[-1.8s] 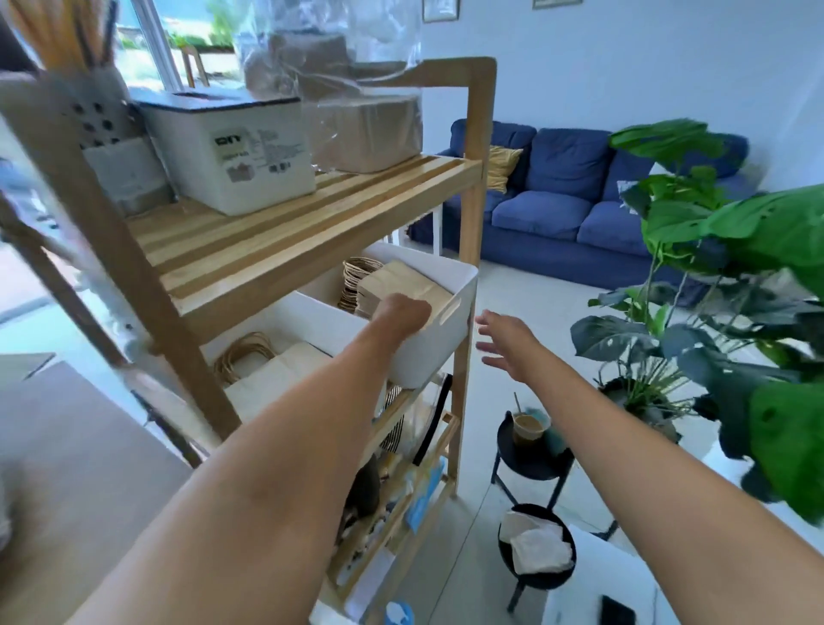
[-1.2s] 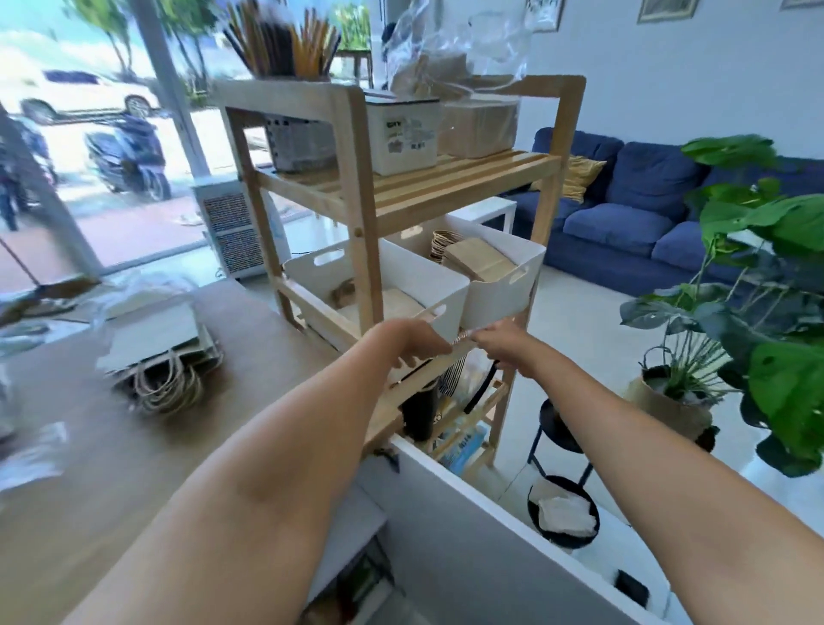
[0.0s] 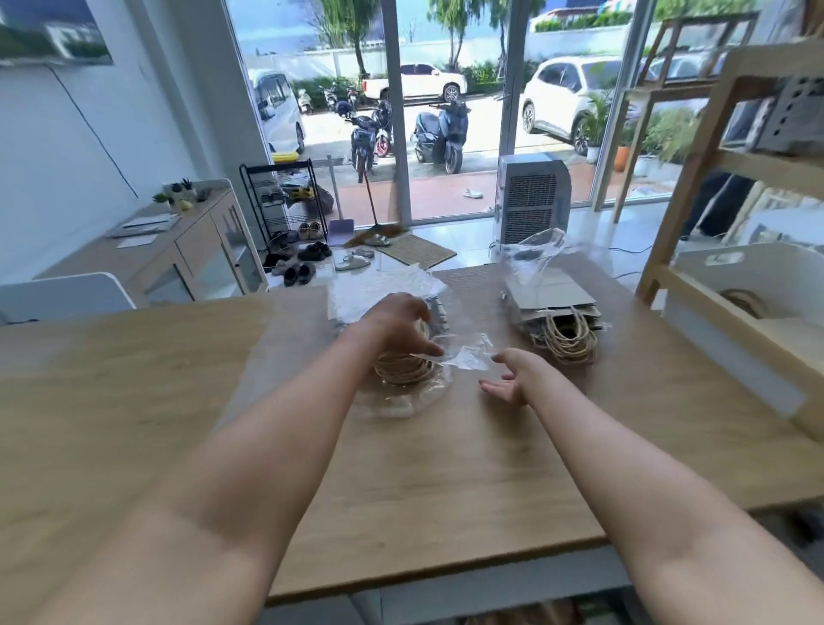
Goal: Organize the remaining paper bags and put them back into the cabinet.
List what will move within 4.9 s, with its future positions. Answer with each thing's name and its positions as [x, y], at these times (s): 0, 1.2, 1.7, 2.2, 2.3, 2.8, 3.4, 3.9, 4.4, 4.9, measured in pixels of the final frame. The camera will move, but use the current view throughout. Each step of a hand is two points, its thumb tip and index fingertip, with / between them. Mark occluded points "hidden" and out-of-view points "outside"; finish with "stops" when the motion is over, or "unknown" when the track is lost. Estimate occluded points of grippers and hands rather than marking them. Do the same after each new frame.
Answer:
stack of brown paper bags: [397, 332] [397, 332] [397, 332] [394, 313] [395, 315] [389, 308] [389, 310] [411, 306] [471, 307] [575, 385]
large clear plastic pack of paper bags: [393, 322] [383, 344] [399, 351] [396, 344] [397, 345] [391, 341] [382, 337] [379, 352] [379, 327] [379, 327]
left hand: [442, 350]/[427, 320] [329, 262]/[305, 245] [352, 283]/[344, 289] [367, 294]/[342, 295] [367, 293]/[343, 300] [364, 298]/[344, 305] [362, 293]/[344, 289] [352, 290]/[342, 282] [397, 290]/[373, 259] [562, 375]/[572, 251]
right hand: [488, 359]/[493, 369] [439, 290]/[433, 299] [435, 283]/[425, 302] [407, 272]/[432, 291] [406, 283]/[421, 296] [399, 279]/[394, 302] [369, 288]/[370, 310] [414, 304]/[409, 316] [492, 314]/[506, 324] [677, 416]/[650, 355]

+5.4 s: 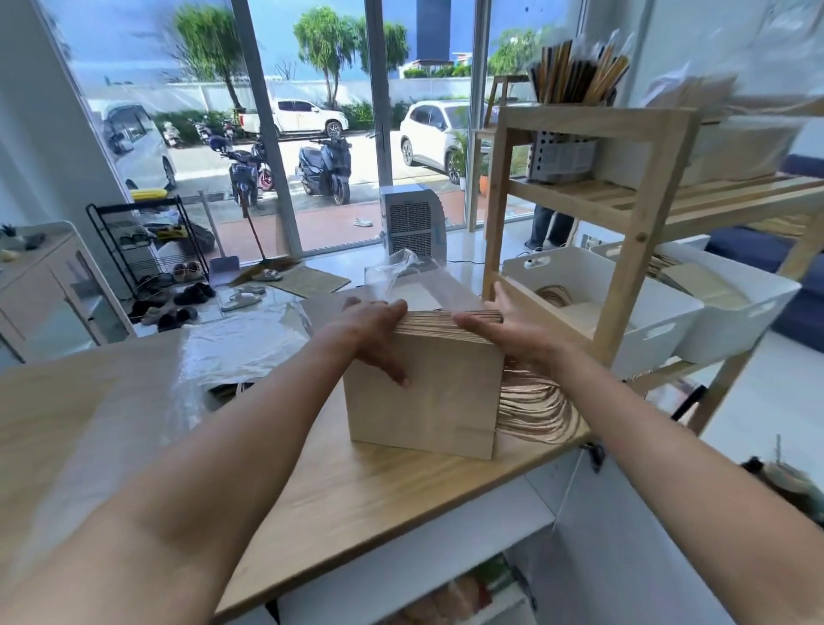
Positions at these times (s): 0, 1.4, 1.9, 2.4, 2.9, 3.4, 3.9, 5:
stack of brown paper bags: [427, 383] [426, 384] [425, 384] [423, 367] [426, 350] [421, 364] [419, 366] [773, 443]
left hand: [410, 381]/[401, 321] [411, 377]/[401, 323] [410, 378]/[403, 326] [418, 362]/[396, 324] [401, 363]/[385, 341] [397, 406]/[395, 374] [377, 362]/[376, 324] [744, 366]/[682, 368]
right hand: [449, 318]/[485, 281] [473, 325]/[478, 342] [469, 313]/[478, 339] [505, 398]/[582, 331] [469, 362]/[472, 328] [447, 376]/[454, 328] [458, 363]/[457, 318] outside/[823, 411]

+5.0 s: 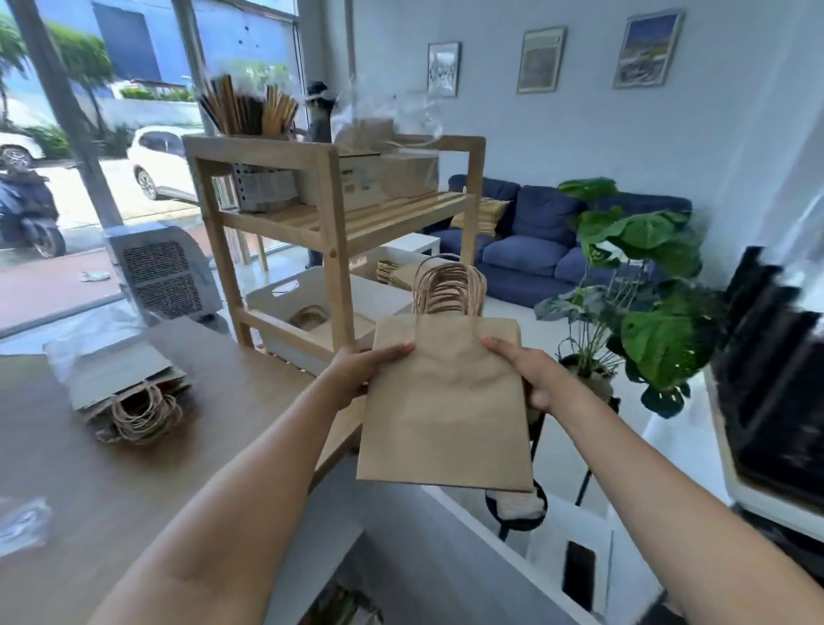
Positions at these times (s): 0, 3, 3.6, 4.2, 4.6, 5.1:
stack of brown paper bags: [447, 393] hidden [335, 316] stops

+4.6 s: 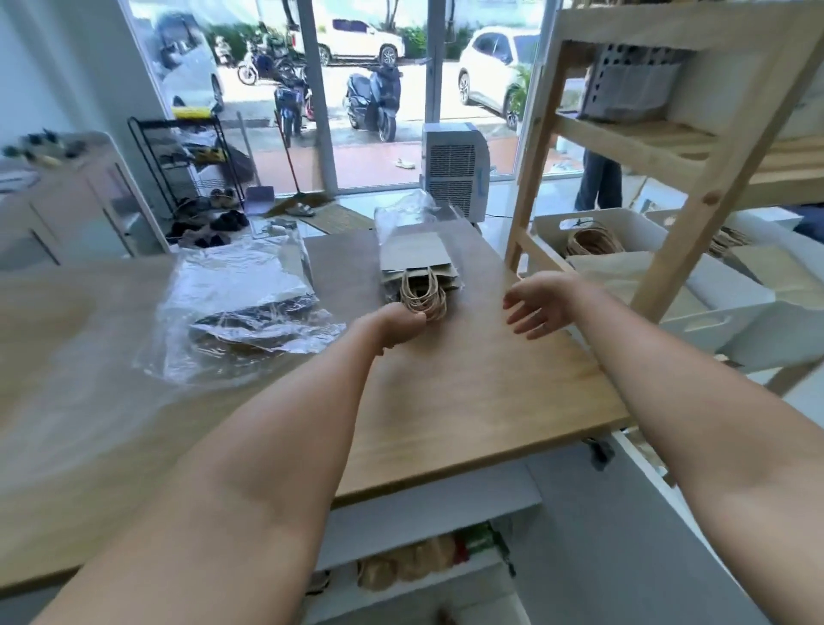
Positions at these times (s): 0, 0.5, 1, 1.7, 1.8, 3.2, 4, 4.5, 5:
small clear plastic pack of paper bags: [416, 260] [416, 260] [416, 258] [414, 282] [416, 293] outside [445, 607] [482, 503] [484, 471]
left hand: [426, 315]/[410, 331] [356, 233]/[350, 264] [399, 249]/[368, 262] [394, 272]/[371, 277] [396, 281]/[374, 284] outside [423, 579]/[410, 572] [454, 487]/[445, 489] [462, 453]/[453, 449]
right hand: [505, 299]/[503, 312] [472, 201]/[469, 249] [438, 197]/[449, 231] [431, 270]/[445, 261] [436, 282]/[451, 275] outside [466, 590]/[487, 603] [493, 466]/[509, 473] [498, 423]/[498, 430]

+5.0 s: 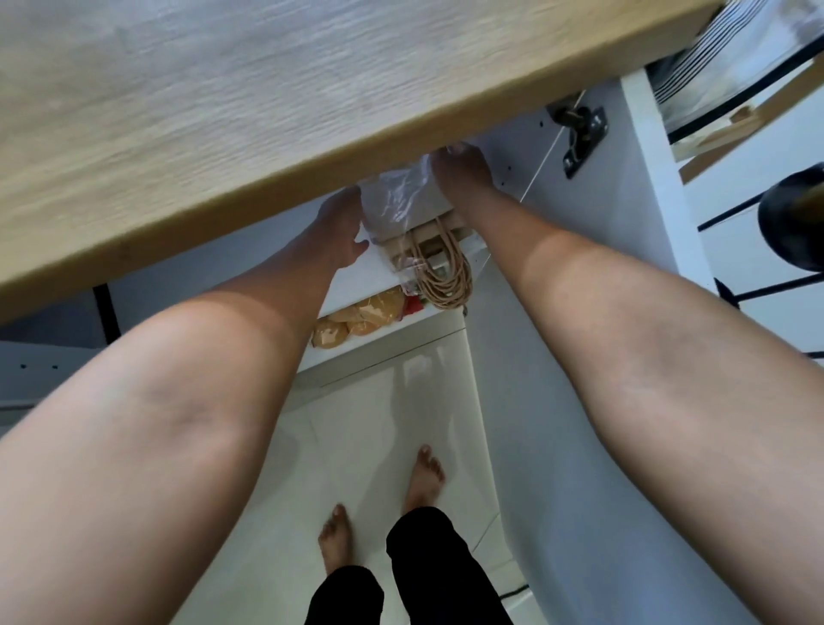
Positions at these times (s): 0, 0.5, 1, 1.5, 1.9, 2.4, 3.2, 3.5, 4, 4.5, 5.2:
large clear plastic pack of paper bags: outside outside outside outside outside outside outside outside [269, 624] [257, 595] [233, 423]
small clear plastic pack of paper bags: [412, 219] [416, 216] [390, 246] stops
left hand: [375, 197]/[369, 194] [316, 278]/[296, 267] outside unknown
right hand: [427, 137]/[435, 153] [423, 265]/[423, 256] [103, 373]/[180, 344] outside outside outside outside outside outside outside [296, 392]/[301, 371]

